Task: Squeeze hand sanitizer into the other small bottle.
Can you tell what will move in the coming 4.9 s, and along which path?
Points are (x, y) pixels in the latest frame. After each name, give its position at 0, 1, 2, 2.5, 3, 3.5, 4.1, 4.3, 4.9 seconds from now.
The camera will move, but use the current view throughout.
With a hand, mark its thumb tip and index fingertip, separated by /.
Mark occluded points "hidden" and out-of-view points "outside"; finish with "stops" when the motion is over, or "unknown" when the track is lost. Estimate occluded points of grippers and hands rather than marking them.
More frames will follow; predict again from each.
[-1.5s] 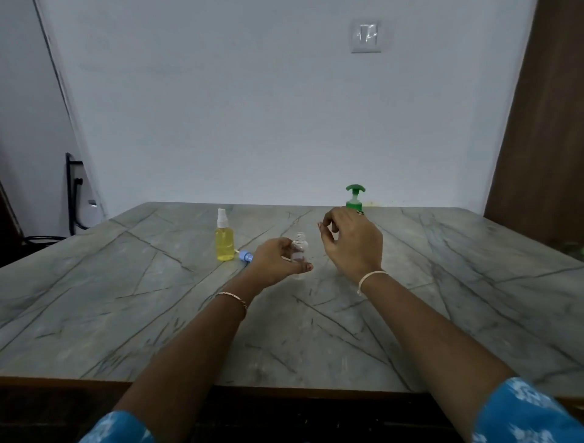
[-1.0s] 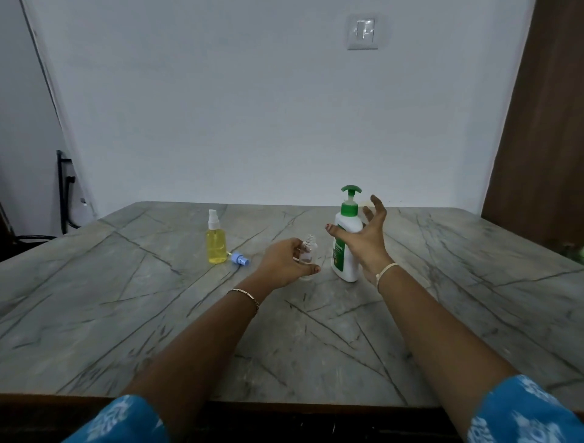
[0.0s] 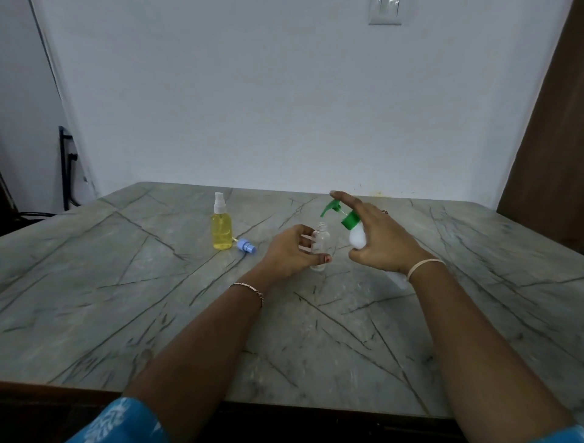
left hand: (332, 256)/(315, 233) (334, 254)/(319, 230) (337, 253)/(323, 232) (337, 252)/(324, 233) (328, 236)/(321, 230) stops
right hand: (348, 249)/(334, 189) (349, 250)/(326, 192) (341, 258)/(330, 211) (342, 258)/(329, 212) (342, 260)/(326, 207) (344, 259)/(328, 204) (343, 257)/(325, 210) stops

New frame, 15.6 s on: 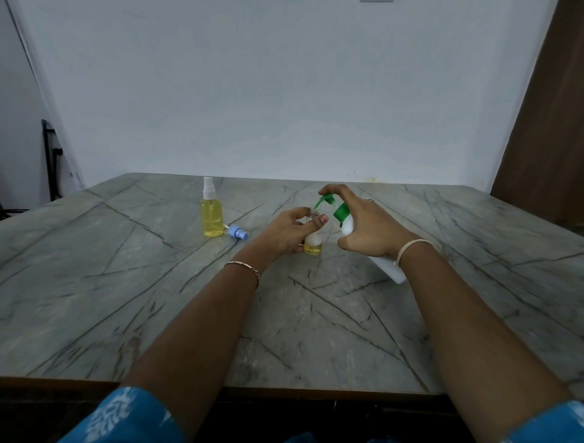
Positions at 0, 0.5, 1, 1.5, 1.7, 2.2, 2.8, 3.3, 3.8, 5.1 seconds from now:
left hand: (325, 215)/(312, 210) (325, 216)/(311, 211) (326, 217)/(310, 211) (329, 253)/(315, 216) stops

